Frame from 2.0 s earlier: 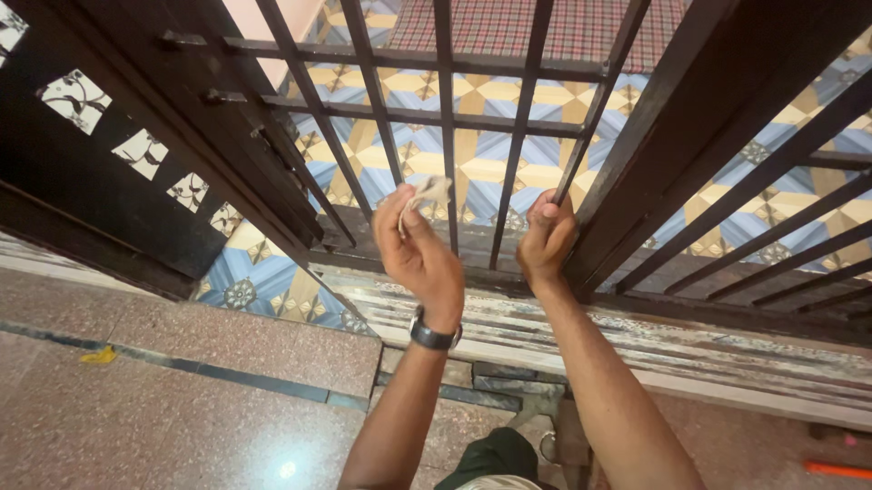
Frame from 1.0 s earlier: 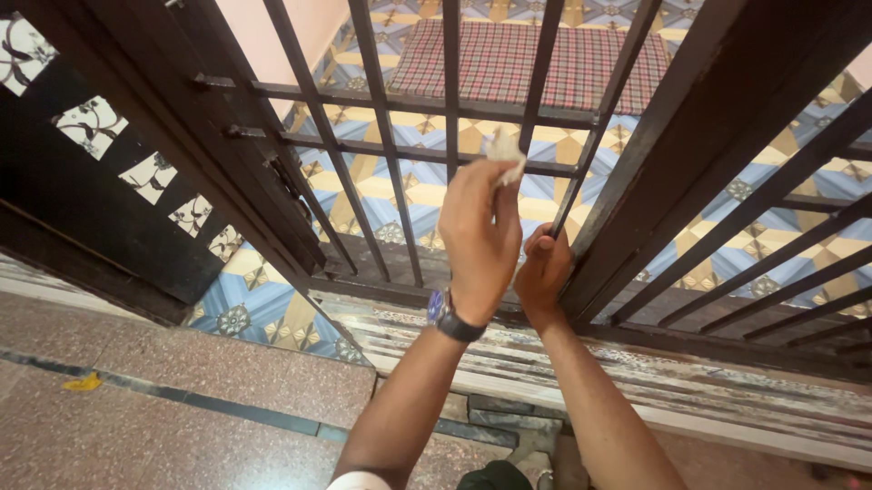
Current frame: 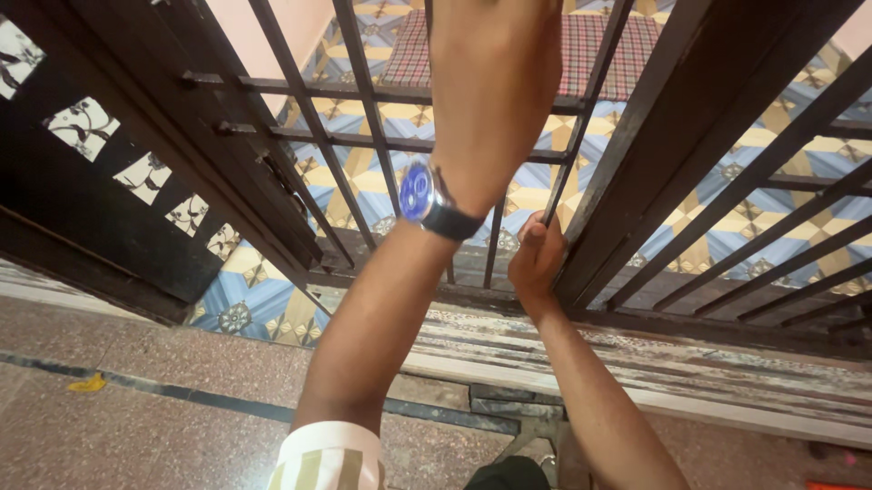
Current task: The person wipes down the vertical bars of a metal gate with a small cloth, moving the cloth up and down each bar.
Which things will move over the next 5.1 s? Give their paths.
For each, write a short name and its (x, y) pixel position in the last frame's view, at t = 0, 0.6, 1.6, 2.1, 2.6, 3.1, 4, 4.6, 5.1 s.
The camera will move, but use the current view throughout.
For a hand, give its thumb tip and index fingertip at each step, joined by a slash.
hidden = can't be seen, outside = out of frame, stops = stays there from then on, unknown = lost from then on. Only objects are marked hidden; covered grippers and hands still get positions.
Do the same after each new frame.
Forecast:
small off-white cloth: (510, 111) (498, 178) (474, 272) (486, 320) (459, 312) (488, 312) (473, 280) (471, 284) (477, 274)
left hand: (535, 21)/outside (508, 211)/(519, 185) (489, 286)/(492, 275) (485, 317)/(486, 313) (451, 301)/(456, 294) (445, 303)/(432, 279) (454, 261)/(470, 237) stops
right hand: (541, 230)/(527, 234) (541, 231)/(524, 230) (538, 231)/(524, 235) (530, 223)/(515, 227) (504, 244)/(521, 219) (494, 330)/(495, 308) (479, 293)/(476, 264) (483, 305)/(478, 270) (498, 289)/(490, 269)

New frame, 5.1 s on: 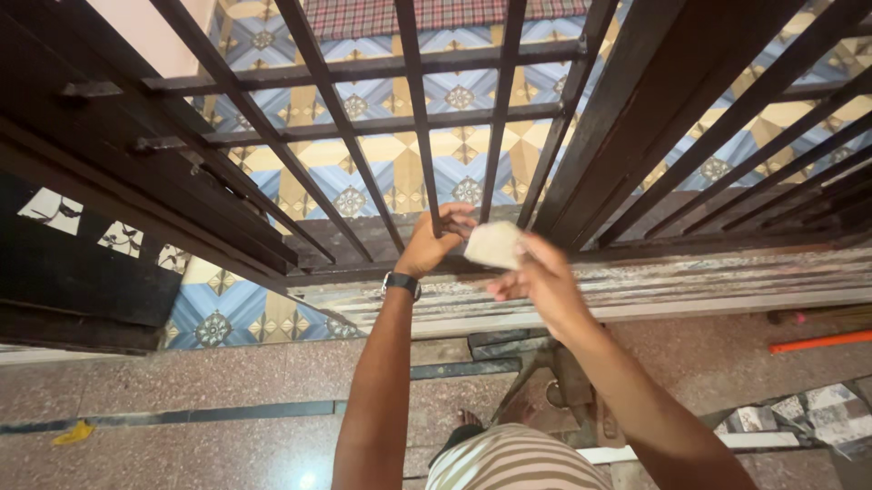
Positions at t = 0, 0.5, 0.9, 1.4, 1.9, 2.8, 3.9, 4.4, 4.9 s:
small off-white cloth: (495, 245) (510, 119) (511, 118) (514, 137) (551, 151) (538, 139) (554, 78) (545, 70) (589, 28)
right hand: (521, 255)/(506, 236) (525, 138)/(514, 100) (541, 159)/(515, 105) (541, 194)/(512, 141) (559, 164)/(562, 140) (538, 154)/(537, 131) (547, 107)/(552, 44) (550, 107)/(552, 36) (602, 52)/outside

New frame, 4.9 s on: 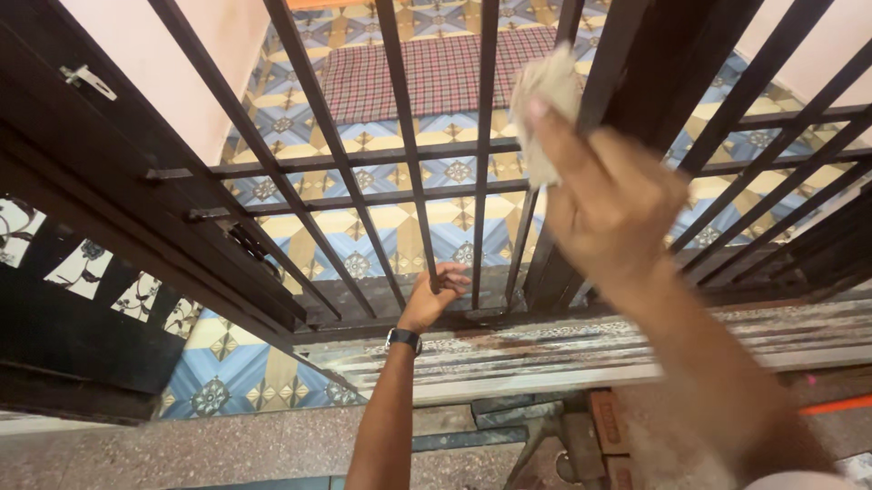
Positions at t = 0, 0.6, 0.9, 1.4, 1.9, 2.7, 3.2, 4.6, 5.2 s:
small off-white cloth: (545, 109) (567, 66) (559, 75) (537, 191) (535, 177) (536, 201) (521, 281) (503, 209) (498, 196)
left hand: (454, 292)/(464, 269) (458, 291)/(465, 267) (456, 289)/(463, 265) (453, 291)/(461, 266) (454, 291)/(462, 265) (454, 290)/(462, 267) (453, 284)/(425, 264) (501, 214)/(493, 190) (507, 206)/(496, 180)
right hand: (558, 125)/(534, 86) (595, 117)/(560, 61) (584, 118)/(545, 70) (555, 203)/(525, 160) (552, 215)/(527, 168) (542, 232)/(532, 177) (516, 292)/(515, 238) (550, 156)/(552, 112) (552, 158)/(551, 110)

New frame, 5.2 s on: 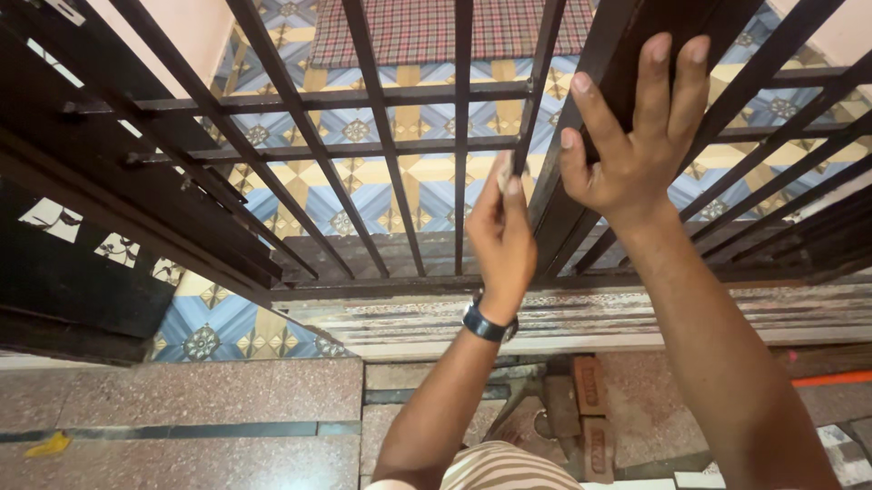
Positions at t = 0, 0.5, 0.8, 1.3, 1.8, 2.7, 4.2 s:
small off-white cloth: (505, 171) (506, 209) (523, 187) (525, 173) (494, 235) (465, 288) (485, 263)
left hand: (514, 183)/(504, 153) (519, 222)/(498, 184) (558, 239)/(504, 170) (561, 239)/(505, 160) (497, 260)/(482, 213) (459, 301)/(460, 275) (479, 286)/(485, 251)
right hand: (571, 131)/(576, 73) (574, 128)/(580, 75) (576, 129)/(583, 78) (576, 131)/(583, 78) (574, 132)/(584, 79) (581, 131)/(591, 78) (586, 119)/(595, 66)

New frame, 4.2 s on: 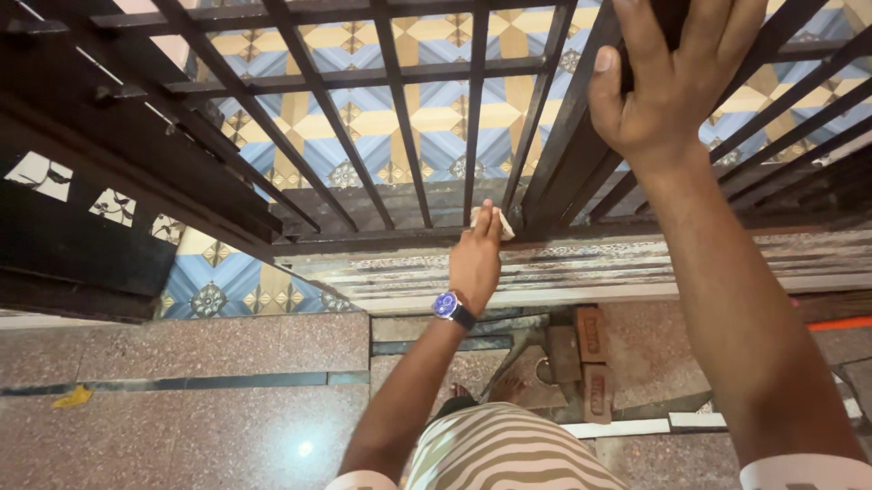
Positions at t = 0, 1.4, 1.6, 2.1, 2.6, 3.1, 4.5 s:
small off-white cloth: (493, 222) (498, 227) (502, 239) (507, 262) (513, 224) stops
left hand: (486, 246)/(493, 210) (489, 243)/(500, 231) (496, 253)/(506, 239) (488, 261)/(491, 245) (458, 229)/(425, 200) (465, 204)/(469, 194) (454, 214)/(474, 201)
right hand: (610, 57)/outside (617, 56)/outside (595, 77)/(609, 20) (511, 262)/(505, 255) (514, 234)/(517, 212) (521, 238)/(520, 213) (512, 236)/(517, 212)

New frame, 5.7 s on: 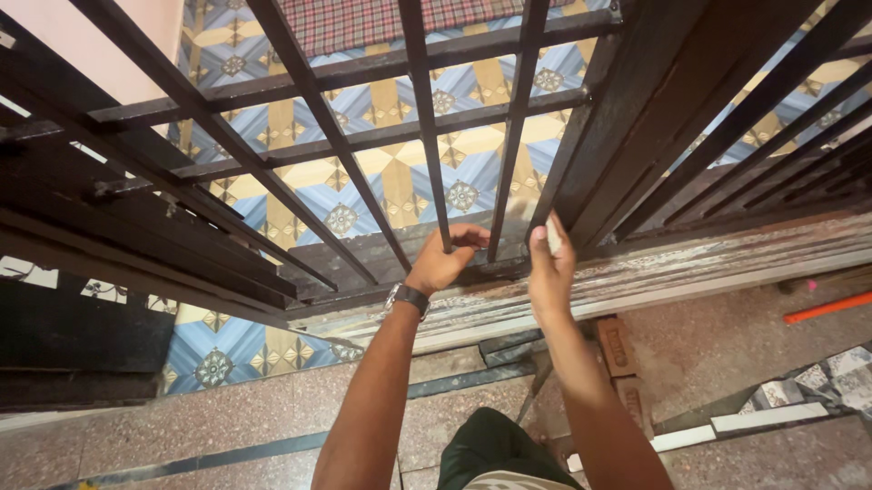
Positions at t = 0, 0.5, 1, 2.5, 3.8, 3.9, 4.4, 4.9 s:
small off-white cloth: (550, 233) (547, 218) (554, 176) (600, 83) outside (597, 63) (543, 194) (531, 221)
right hand: (539, 230)/(538, 205) (544, 226)/(539, 193) (552, 197)/(550, 155) (590, 94)/(576, 51) outside (593, 51)/(571, 27) (544, 189)/(533, 179) (527, 220)/(527, 208)

